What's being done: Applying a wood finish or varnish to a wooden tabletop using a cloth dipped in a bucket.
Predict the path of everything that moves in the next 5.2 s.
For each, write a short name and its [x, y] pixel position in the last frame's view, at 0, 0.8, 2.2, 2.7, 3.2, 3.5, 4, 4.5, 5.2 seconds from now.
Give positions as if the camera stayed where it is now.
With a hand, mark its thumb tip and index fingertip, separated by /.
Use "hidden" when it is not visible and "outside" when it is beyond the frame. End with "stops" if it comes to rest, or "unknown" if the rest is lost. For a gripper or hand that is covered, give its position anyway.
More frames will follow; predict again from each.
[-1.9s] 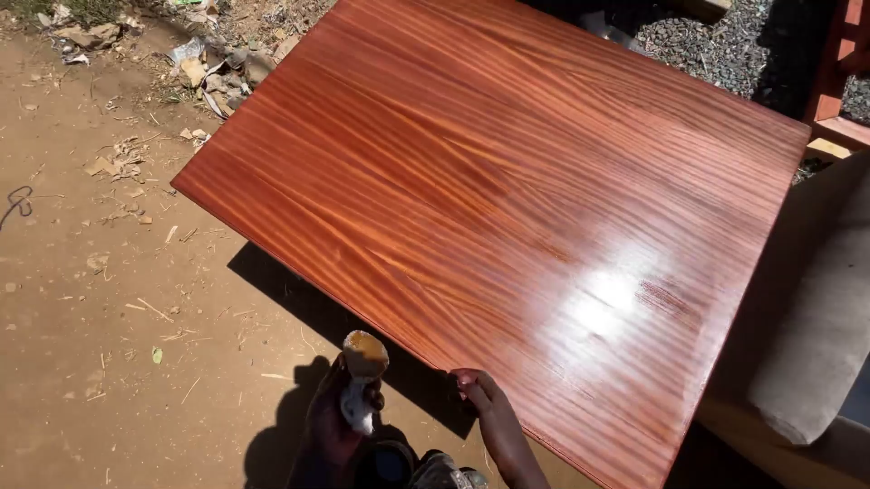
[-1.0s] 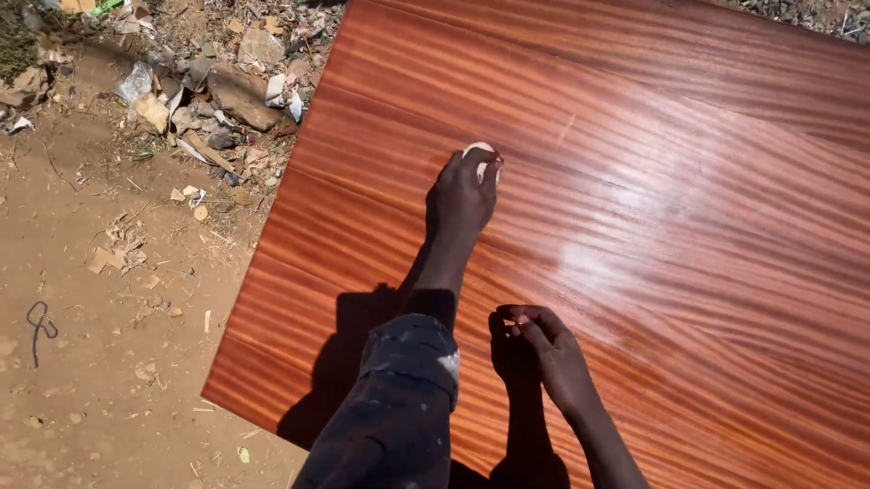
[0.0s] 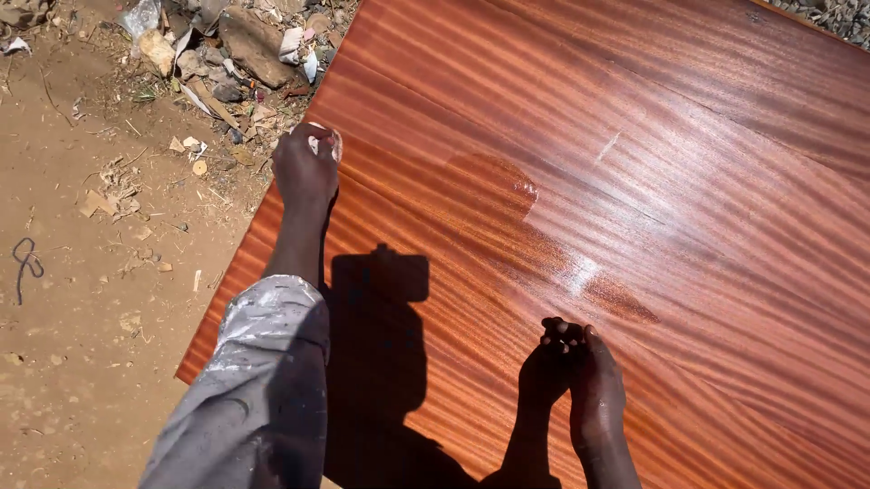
white cloth polishing pad: [325, 143] [330, 100] [296, 131] [678, 381] [318, 203] [634, 368] outside outside outside
left hand: [325, 141]/[328, 138] [326, 98]/[329, 93] [298, 126]/[295, 122] [629, 375]/[632, 367] [320, 200]/[321, 198] [624, 390]/[632, 390] outside outside outside
right hand: [586, 329]/[553, 325] [635, 338]/[585, 335] [567, 325]/[515, 326] [706, 410]/[693, 407] [649, 391]/[627, 382] [694, 468]/[676, 463] outside outside outside

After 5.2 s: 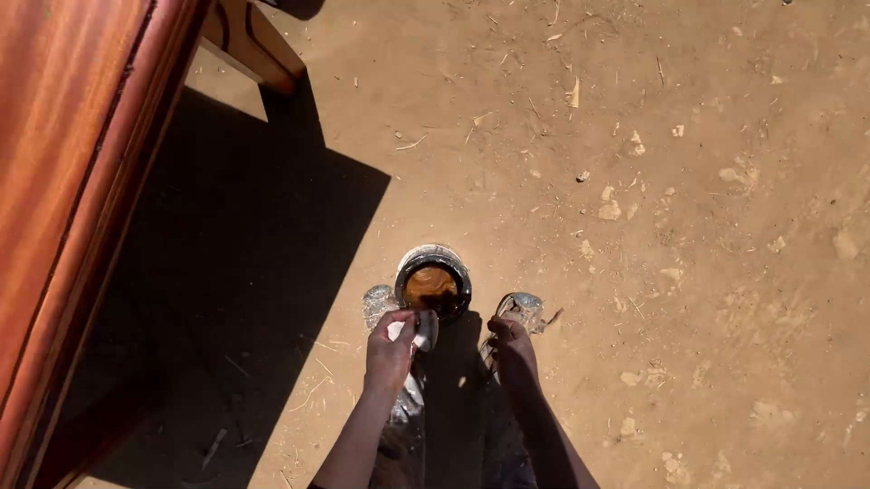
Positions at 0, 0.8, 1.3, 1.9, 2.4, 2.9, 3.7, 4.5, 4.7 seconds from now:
white cloth polishing pad: [416, 330] [445, 307] [532, 268] outside hidden hidden hidden hidden hidden
left hand: [414, 318]/[415, 319] [446, 291]/[440, 296] [508, 246]/[508, 236] outside unknown
right hand: [492, 317]/[489, 326] [501, 282]/[496, 288] [662, 232]/[618, 238] unknown

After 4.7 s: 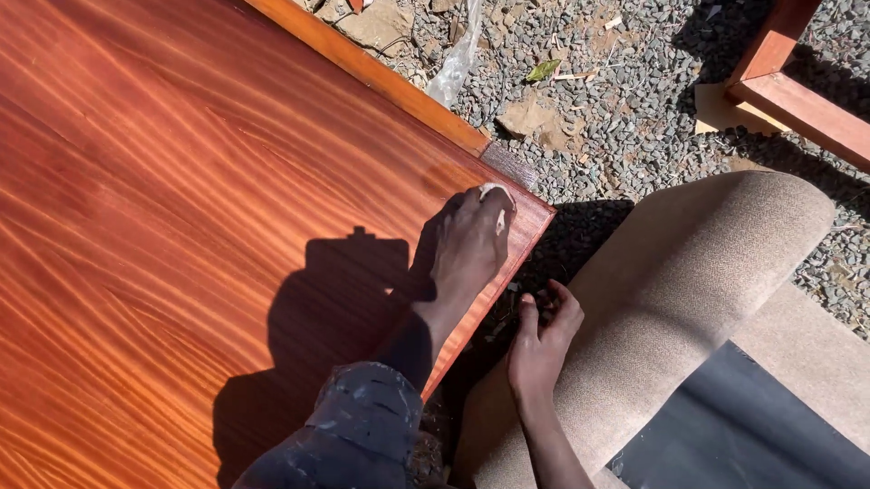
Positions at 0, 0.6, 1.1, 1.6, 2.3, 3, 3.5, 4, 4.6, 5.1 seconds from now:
white cloth polishing pad: [496, 201] [362, 109] [426, 137] [431, 169] [310, 138] [468, 341] [544, 205] [334, 168] [519, 178] [553, 172]
left hand: [513, 220]/[507, 216] [370, 116]/[370, 113] [429, 158]/[434, 142] [424, 200]/[441, 180] [318, 141]/[316, 142] [462, 365]/[462, 368] [553, 204]/[551, 200] [345, 168]/[342, 166] [527, 197]/[530, 188] [570, 237]/[571, 242]
right hand: [530, 298]/[553, 285] [583, 269]/[532, 262] [590, 274]/[535, 264] [575, 281]/[528, 277] [567, 301]/[509, 288] [626, 364]/[566, 338] [601, 392]/[538, 359] [545, 347]/[496, 341] [579, 347]/[532, 337] [565, 376]/[521, 364]

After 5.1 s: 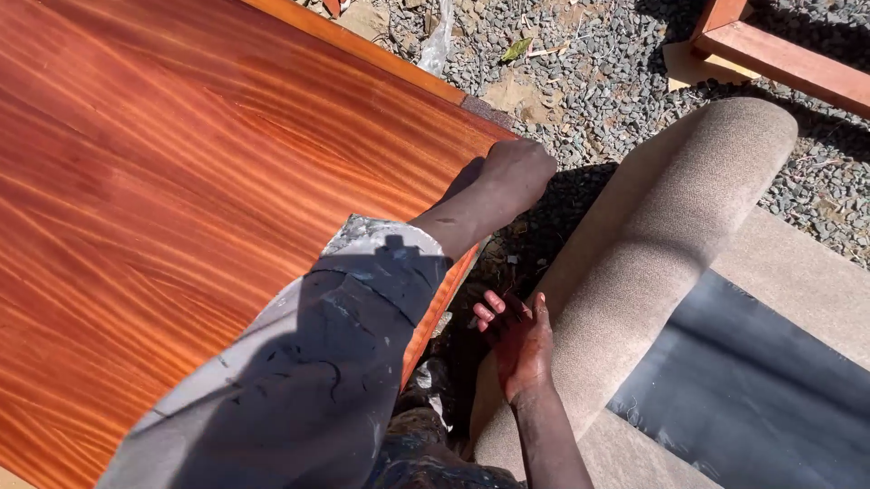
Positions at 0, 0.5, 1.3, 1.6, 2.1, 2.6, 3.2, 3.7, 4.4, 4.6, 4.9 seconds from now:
white cloth polishing pad: [515, 107] [546, 100] [425, 350] [298, 471] outside outside outside outside outside outside outside
left hand: [538, 170]/[539, 176] [531, 125]/[541, 126] [421, 364]/[424, 369] [411, 384]/[411, 390] outside outside outside outside outside outside outside
right hand: [540, 293]/[502, 296] [607, 334]/[569, 329] [506, 454]/[471, 442] [478, 465]/[450, 449] outside outside outside outside outside outside outside

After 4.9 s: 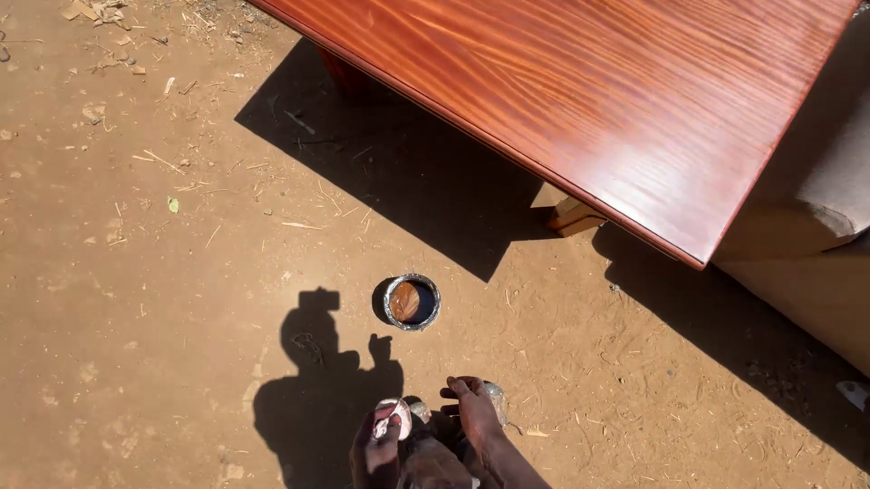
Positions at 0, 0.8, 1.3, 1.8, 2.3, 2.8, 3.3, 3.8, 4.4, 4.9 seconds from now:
white cloth polishing pad: [391, 418] [415, 293] [419, 304] [483, 195] [572, 183] [424, 95] [422, 85] outside outside outside
left hand: [396, 420]/[394, 410] [420, 296]/[418, 302] [431, 300]/[425, 317] [484, 194]/[484, 197] [589, 185]/[575, 183] [431, 93]/[431, 88] [425, 87]/[431, 82] [274, 0]/outside outside outside
right hand: [453, 377]/[452, 384] [440, 307]/[449, 309] [443, 295]/[453, 296] [544, 184]/[551, 172] [570, 114]/[567, 90] [564, 105]/[567, 86] [499, 90]/[504, 67] [371, 2]/[373, 5] outside outside

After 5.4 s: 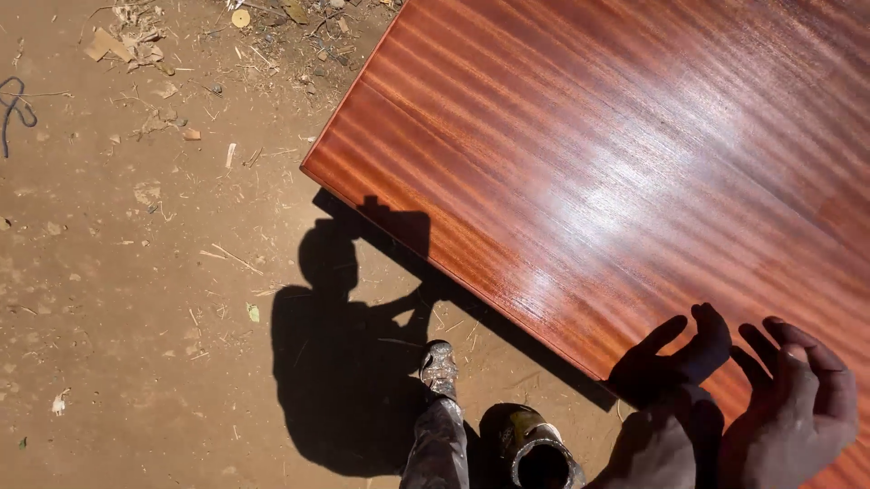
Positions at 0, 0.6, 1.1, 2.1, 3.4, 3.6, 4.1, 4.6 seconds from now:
white cloth polishing pad: [423, 218] [485, 223] [722, 444] outside outside [552, 336] [343, 112] [470, 164]
left hand: [638, 393]/[637, 358] [489, 222]/[490, 219] [721, 474]/[742, 452] outside outside/[611, 466] [567, 329]/[553, 318] [346, 108]/[344, 108] [498, 207]/[503, 189]
right hand: [755, 370]/[754, 351] outside unknown

